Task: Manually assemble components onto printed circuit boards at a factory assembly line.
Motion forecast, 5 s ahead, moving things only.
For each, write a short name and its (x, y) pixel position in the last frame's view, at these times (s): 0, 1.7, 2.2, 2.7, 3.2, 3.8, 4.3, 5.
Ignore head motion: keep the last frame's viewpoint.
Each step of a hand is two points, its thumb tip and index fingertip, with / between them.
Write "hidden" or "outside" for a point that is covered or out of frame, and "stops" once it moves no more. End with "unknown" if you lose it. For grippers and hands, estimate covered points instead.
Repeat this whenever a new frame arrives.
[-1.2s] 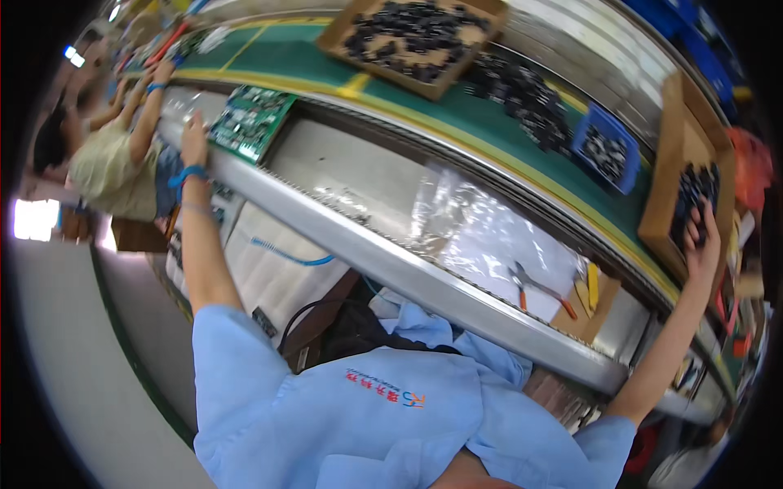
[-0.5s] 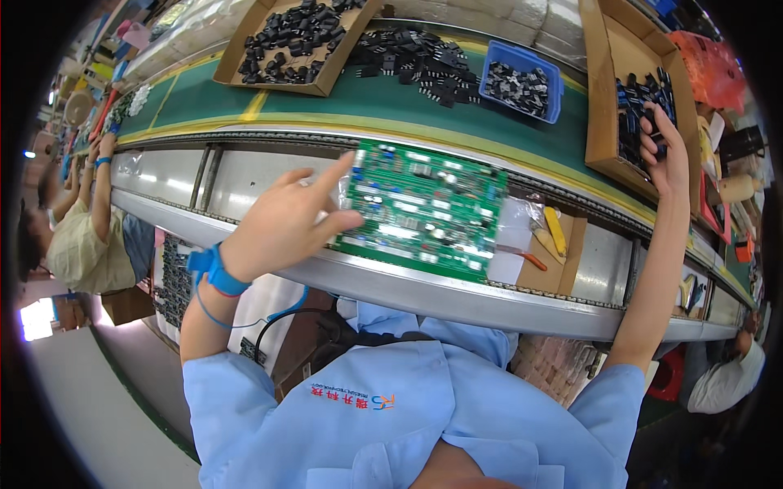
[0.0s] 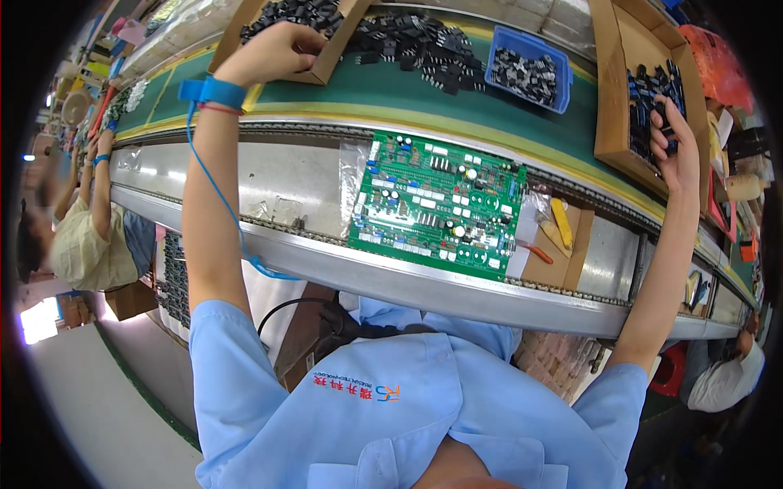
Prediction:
left hand: (314, 58)/(326, 44) (460, 197)/(477, 186) (456, 192)/(474, 188) (449, 196)/(471, 188) (452, 195)/(484, 192) (451, 193)/(484, 189) (459, 188)/(484, 187) (443, 194)/(461, 191)

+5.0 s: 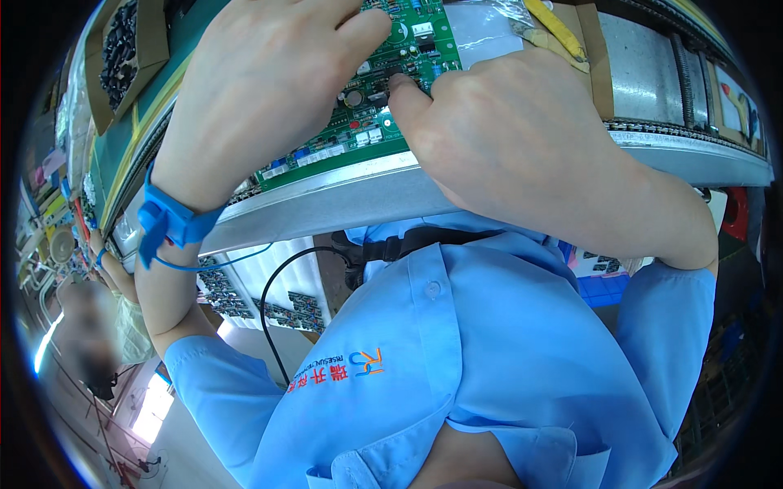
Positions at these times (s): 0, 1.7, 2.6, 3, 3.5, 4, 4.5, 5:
electrolytic capacitor: hidden outside (369, 20) (377, 26) stops
electrolytic capacitor: hidden hidden hidden outside outside outside (461, 3) (455, 35)
left hand: (321, 68)/(340, 47) outside (141, 20)/(139, 22) (158, 34)/(154, 33) (111, 61)/(113, 56) (361, 148)/(354, 116) (365, 136)/(350, 109) (362, 138)/(362, 119)
right hand: (442, 121)/(405, 93) outside (407, 46)/(409, 8) (451, 22)/outside (449, 3)/outside outside (422, 13)/(413, 1) (424, 4)/(416, 4)

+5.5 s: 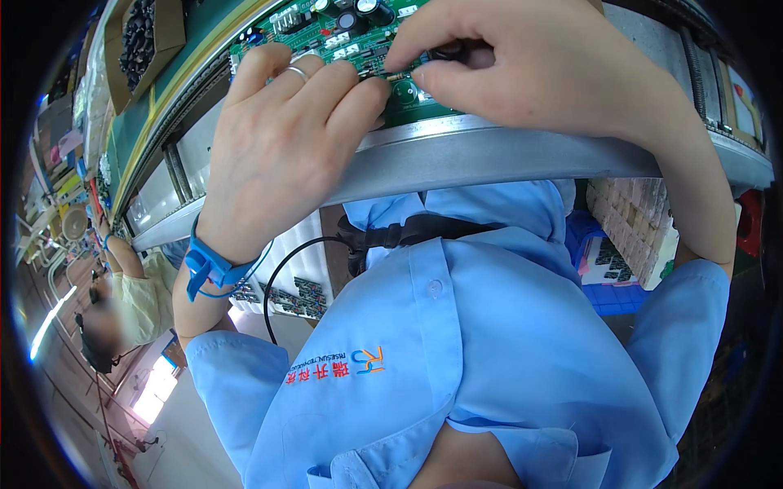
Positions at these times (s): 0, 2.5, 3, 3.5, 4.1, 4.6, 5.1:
electrolytic capacitor: (450, 51) (401, 92) (397, 99) stops
flat black pinned component: hidden hidden hidden hidden (301, 12) (335, 10) (313, 25)
left hand: (355, 120)/(365, 94) (183, 36)/(182, 36) outside outside (295, 22)/outside (316, 29)/outside outside
right hand: (446, 71)/(451, 86) (428, 93)/(393, 75) unknown

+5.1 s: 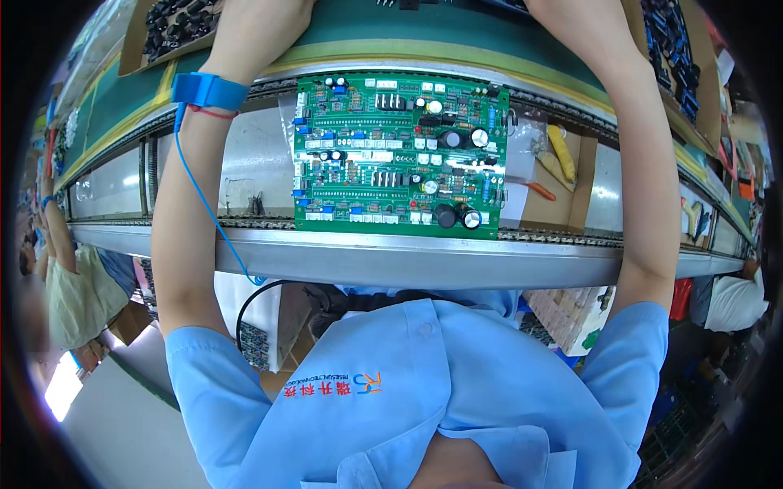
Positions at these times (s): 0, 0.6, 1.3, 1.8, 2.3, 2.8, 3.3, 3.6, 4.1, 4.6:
small gray component: hidden (536, 2) (474, 69) hidden hidden hidden hidden hidden hidden hidden
left hand: outside outside outside outside (390, 195)/(402, 183) (410, 189)/(425, 180) (414, 193)/(424, 183) (417, 191)/(423, 178) (239, 200)/(226, 196) (167, 311)/(166, 313)
right hand: outside (543, 15)/outside (490, 70)/(476, 56) outside outside outside (521, 125)/(523, 107) (492, 156)/(476, 142) (481, 149)/(467, 135) (495, 132)/(485, 114)

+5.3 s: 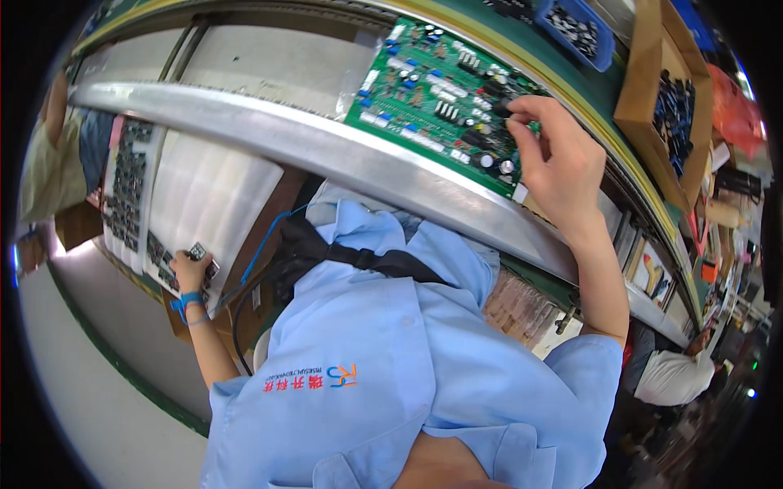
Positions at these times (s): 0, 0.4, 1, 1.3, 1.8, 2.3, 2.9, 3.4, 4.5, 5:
small green daughterboard: hidden hidden (126, 141) outside outside outside (448, 26) (454, 59) stops
small green daughterboard: hidden hidden (134, 153) outside outside (615, 86) (632, 107) (634, 121) (637, 133) (643, 134)
left hand: (208, 255)/(185, 250) (192, 247)/(187, 248) (102, 142)/(108, 113) outside unknown
right hand: (518, 123)/(516, 110) (513, 122)/(513, 107) (514, 127)/(509, 107) (557, 51)/(562, 4) (563, 27)/outside (609, 103)/(608, 78) (638, 111)/(625, 72) (644, 115)/(628, 77) (659, 106)/(616, 71) (677, 132)/(669, 97)

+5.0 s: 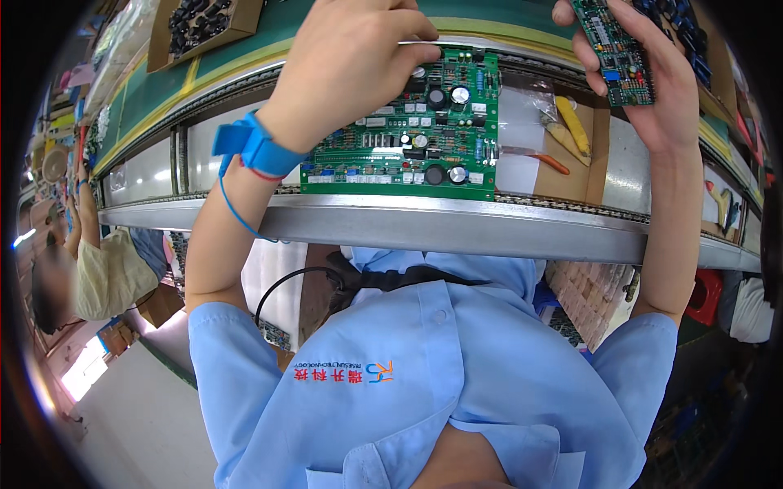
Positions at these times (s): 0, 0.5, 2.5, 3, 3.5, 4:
small green daughterboard: (614, 49) (584, 60) (372, 168) (364, 162) (357, 163) (357, 163)
left hand: (423, 48)/(422, 39) (451, 25)/(444, 14) (375, 159)/(383, 144) (371, 164)/(379, 144) (267, 116)/(274, 99) (290, 113)/(302, 119)
right hand: (664, 21)/outside (625, 2)/outside unknown

